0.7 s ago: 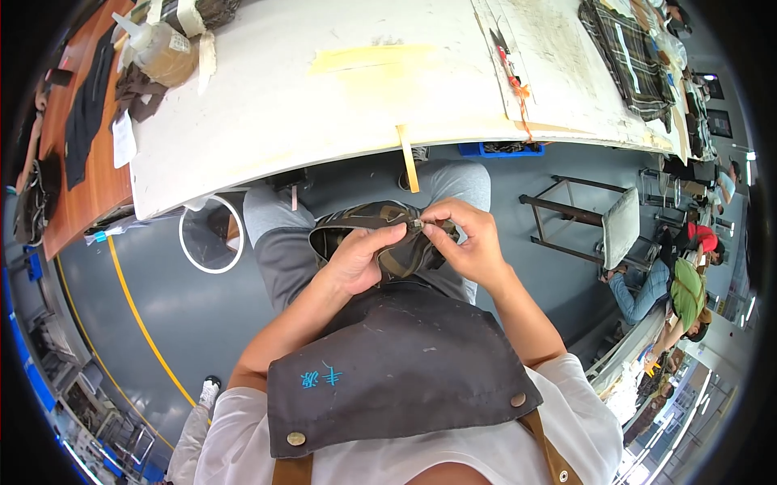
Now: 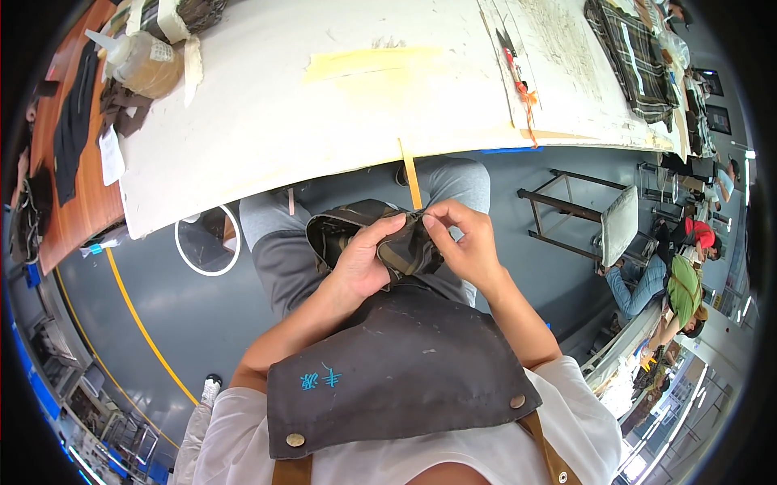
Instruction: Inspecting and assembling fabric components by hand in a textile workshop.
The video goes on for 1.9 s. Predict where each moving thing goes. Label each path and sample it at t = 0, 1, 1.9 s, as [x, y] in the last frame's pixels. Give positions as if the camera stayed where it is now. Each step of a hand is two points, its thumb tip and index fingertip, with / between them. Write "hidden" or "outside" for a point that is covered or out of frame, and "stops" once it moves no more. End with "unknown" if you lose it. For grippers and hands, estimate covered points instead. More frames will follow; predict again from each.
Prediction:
dark plaid fabric piece: [395, 242] [405, 228] [410, 227]
left hand: [398, 215]/[410, 215] [388, 178]/[412, 184] [403, 184]/[400, 188]
right hand: [427, 221]/[428, 218] [425, 188]/[431, 193] [429, 216]/[434, 214]

